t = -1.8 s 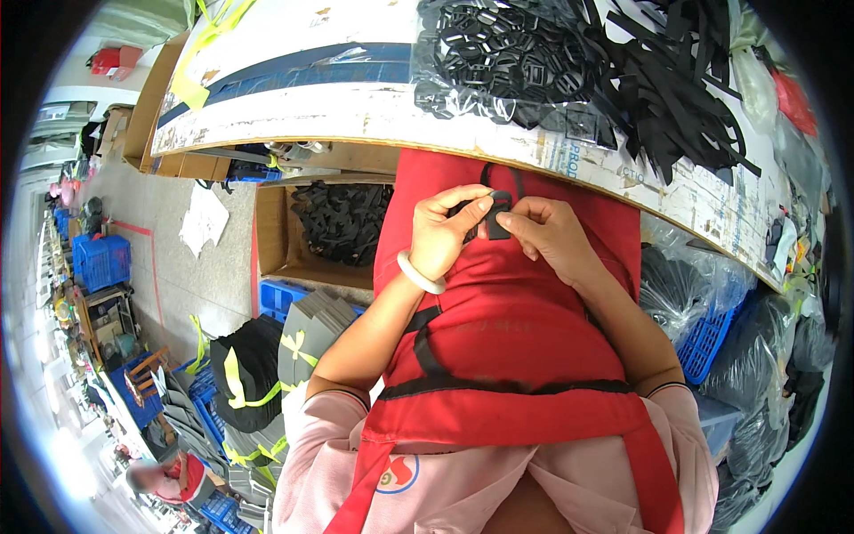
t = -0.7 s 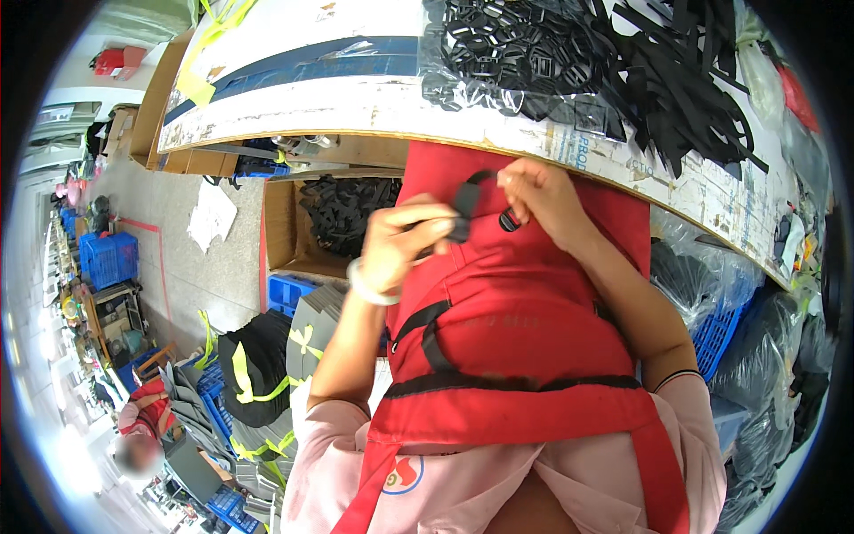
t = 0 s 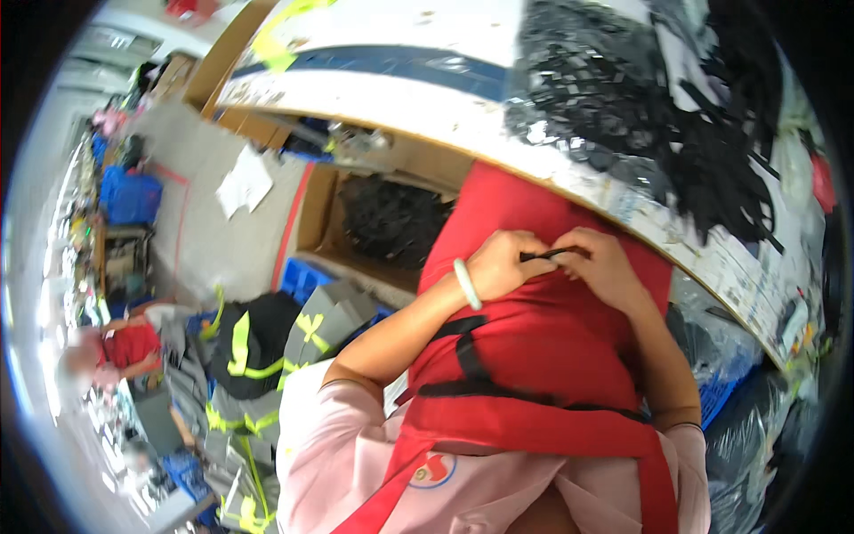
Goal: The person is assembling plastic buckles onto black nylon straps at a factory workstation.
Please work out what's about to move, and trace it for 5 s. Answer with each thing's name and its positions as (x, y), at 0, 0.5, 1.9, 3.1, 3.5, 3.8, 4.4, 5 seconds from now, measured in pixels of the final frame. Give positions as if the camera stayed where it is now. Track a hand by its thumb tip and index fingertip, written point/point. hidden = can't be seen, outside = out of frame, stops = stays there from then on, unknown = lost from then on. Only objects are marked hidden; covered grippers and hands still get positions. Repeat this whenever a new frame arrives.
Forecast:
handful of black plastic buckles: (536, 255) (497, 262) hidden hidden hidden hidden (487, 245) (491, 260)
black nylon strap: hidden hidden (513, 258) (546, 243) (557, 230) (536, 243) (529, 233) (444, 222)
black plastic buckle: hidden (518, 231) (534, 219) (546, 219) (543, 225) (539, 231) (533, 242) hidden
left hand: (543, 266)/(542, 257) (512, 223)/(530, 234) (528, 242)/(531, 216) (534, 212)/(540, 219) (537, 207)/(538, 206) (524, 224)/(523, 212) (522, 249)/(528, 237) (344, 229)/(344, 218)
right hand: (559, 258)/(557, 256) (678, 198)/(679, 187) (557, 226)/(554, 245) (558, 217)/(561, 211) (566, 216)/(566, 216) (544, 223)/(548, 230) (549, 224)/(541, 234) (518, 260)/(511, 245)

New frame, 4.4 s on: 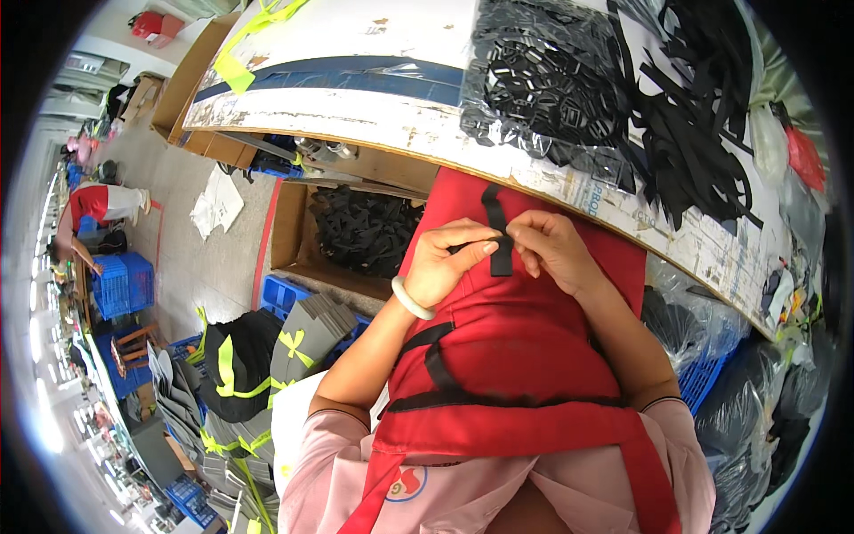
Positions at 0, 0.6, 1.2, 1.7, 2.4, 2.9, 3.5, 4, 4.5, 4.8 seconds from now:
handful of black plastic buckles: (456, 248) (462, 263) (467, 277) (481, 242) (505, 266) (490, 252) (469, 233) (487, 245) (484, 254) hidden
black nylon strap: (498, 234) (413, 228) hidden hidden hidden hidden hidden hidden hidden hidden
black nylon strap: hidden hidden hidden hidden hidden (552, 243) (531, 265) (547, 262) (543, 272) (526, 245)
black plastic buckle: hidden hidden hidden (513, 248) (525, 239) (534, 215) (504, 217) (516, 216) (516, 226) (512, 220)
left hand: (492, 250)/(498, 237) (315, 242)/(314, 231) (482, 237)/(503, 228) (507, 249)/(515, 233) (519, 229)/(517, 245) (537, 242)/(531, 236) (503, 230)/(504, 225) (510, 235)/(514, 221) (500, 223)/(512, 228) (503, 220)/(508, 214)
right hand: (518, 222)/(511, 233) (490, 261)/(482, 246) (484, 261)/(482, 257) (520, 245)/(514, 252) (684, 182)/(682, 168) (555, 227)/(555, 219) (528, 237)/(524, 240) (535, 221)/(527, 231) (533, 228)/(533, 223) (539, 233)/(544, 236)

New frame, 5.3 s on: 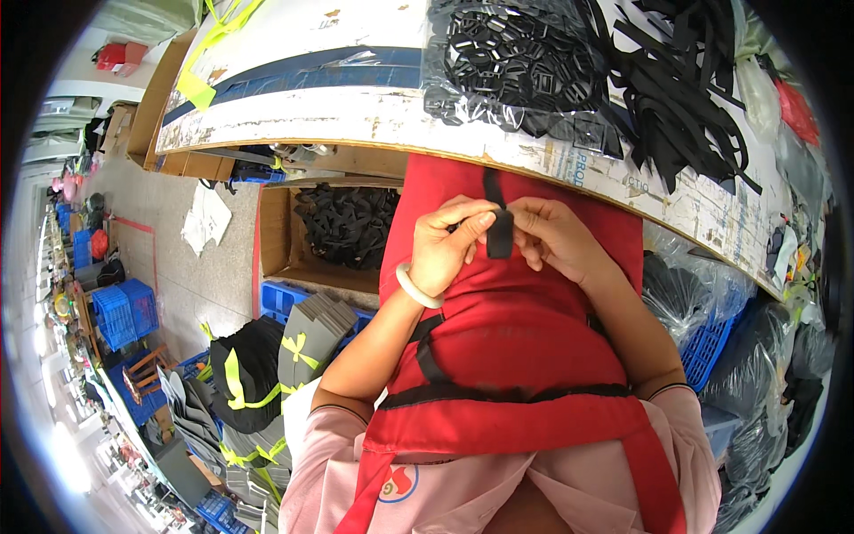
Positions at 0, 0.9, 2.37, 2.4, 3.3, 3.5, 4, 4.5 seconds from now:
handful of black plastic buckles: hidden hidden (452, 229) (451, 229) (465, 247) (446, 229) (353, 247) (283, 262)
black nylon strap: hidden (626, 129) (509, 244) (509, 245) (511, 249) (499, 227) (494, 215) hidden
black plastic buckle: hidden hidden (476, 201) (475, 201) (487, 218) (486, 213) (497, 220) hidden
left hand: (484, 215)/(490, 206) (328, 244)/(323, 228) (482, 225)/(482, 222) (482, 225)/(482, 222) (476, 214)/(490, 213) (478, 214)/(485, 211) (482, 226)/(489, 217) (286, 244)/(283, 227)
right hand: (515, 209)/(508, 215) (629, 143)/(628, 127) (508, 217)/(503, 230) (508, 218)/(503, 230) (505, 226)/(503, 222) (512, 242)/(520, 245) (509, 218)/(507, 234) (630, 189)/(630, 180)

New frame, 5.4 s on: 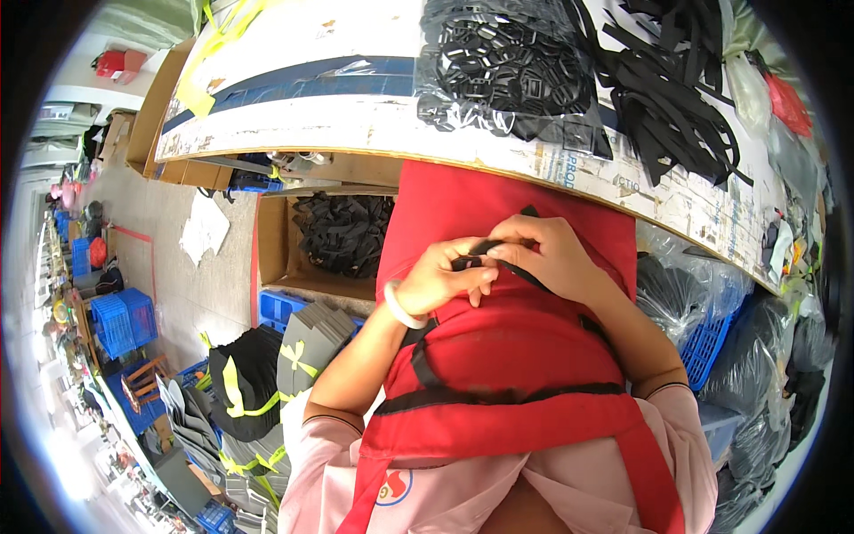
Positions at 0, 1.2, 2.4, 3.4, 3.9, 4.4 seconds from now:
black nylon strap: (523, 271) (492, 264) (504, 255) (482, 220) hidden hidden
black plastic buckle: (480, 248) (464, 260) (480, 218) (469, 246) hidden hidden
left hand: (484, 261)/(496, 254) (475, 263)/(480, 262) (467, 228)/(477, 226) (450, 255)/(459, 247) (344, 258)/(341, 225) (473, 236)/(476, 210)
right hand: (499, 253)/(491, 243) (487, 251)/(485, 251) (496, 216)/(484, 218) (486, 234)/(483, 248) (655, 172)/(662, 159) (676, 214)/(677, 201)

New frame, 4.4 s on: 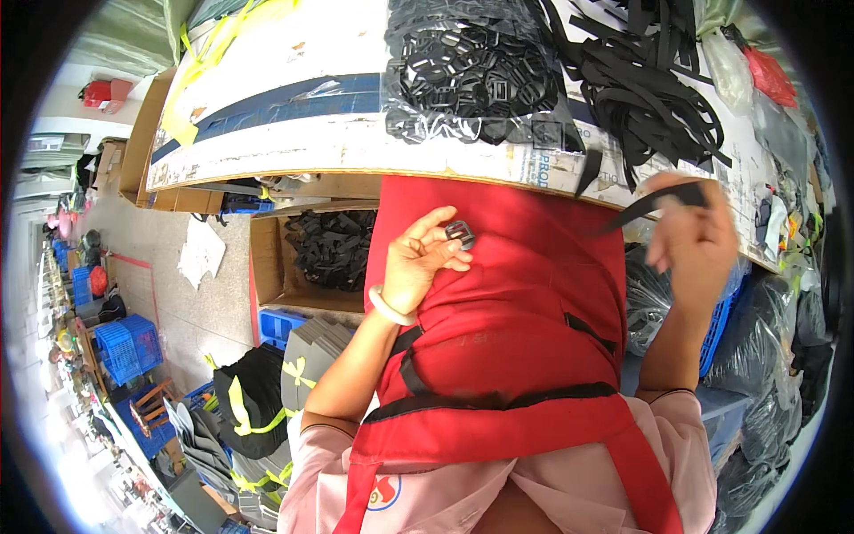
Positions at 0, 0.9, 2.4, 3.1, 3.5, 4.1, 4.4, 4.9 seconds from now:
black nylon strap: (651, 203) (499, 266) (472, 244) (471, 250) (447, 240) hidden hidden hidden
black plastic buckle: (459, 235) (462, 227) (458, 226) (469, 250) (429, 265) hidden hidden hidden
left hand: (454, 244)/(455, 218) (459, 243)/(453, 232) (452, 233)/(455, 222) (459, 251)/(462, 238) (411, 264)/(418, 251) (309, 258)/(305, 249) (440, 124)/(425, 97) (477, 85)/(477, 68)
right hand: (652, 205)/(654, 191) (480, 229)/(472, 229) (481, 248)/(479, 241) (480, 239)/(476, 247) (468, 268)/(472, 273) (478, 255)/(471, 243) (476, 255)/(469, 249) (479, 247)/(472, 243)

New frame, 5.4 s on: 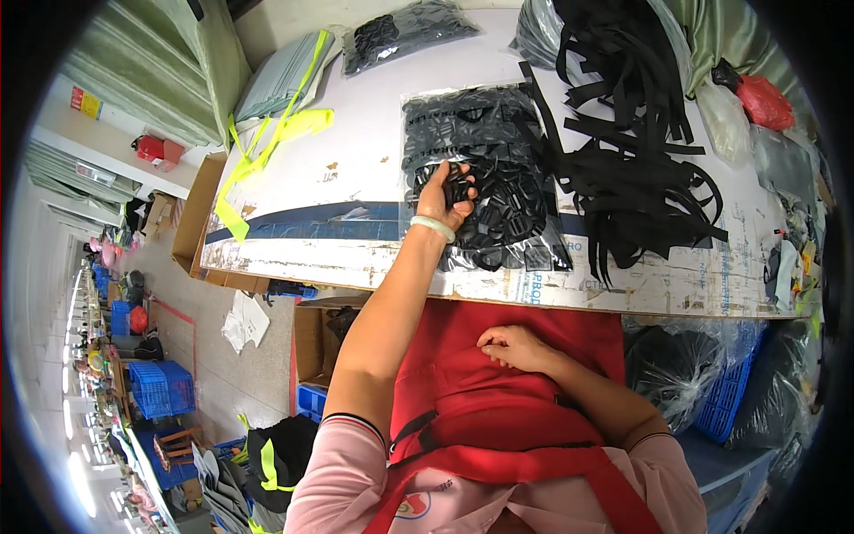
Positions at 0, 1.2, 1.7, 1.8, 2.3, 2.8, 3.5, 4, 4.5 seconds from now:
handful of black plastic buckles: (456, 187) (474, 347) (473, 353) (482, 357) (475, 349) (482, 351) (486, 355) hidden hidden
black nylon strap: hidden hidden hidden hidden hidden hidden (524, 363) (507, 358) (510, 348)
left hand: (447, 157)/(465, 167) (476, 328)/(488, 325) (476, 321)/(492, 339) (487, 325)/(499, 344) (478, 325)/(487, 336) (493, 332)/(493, 342) (501, 332)/(508, 325) (486, 325)/(490, 312) (488, 333)/(490, 322)
right hand: (488, 351)/(483, 347) (510, 316)/(504, 322) (510, 336)/(511, 331) (511, 346)/(511, 340) (617, 293)/(620, 279) (578, 270)/(579, 257) (517, 339)/(514, 349) (504, 327)/(498, 333) (509, 321)/(499, 321)

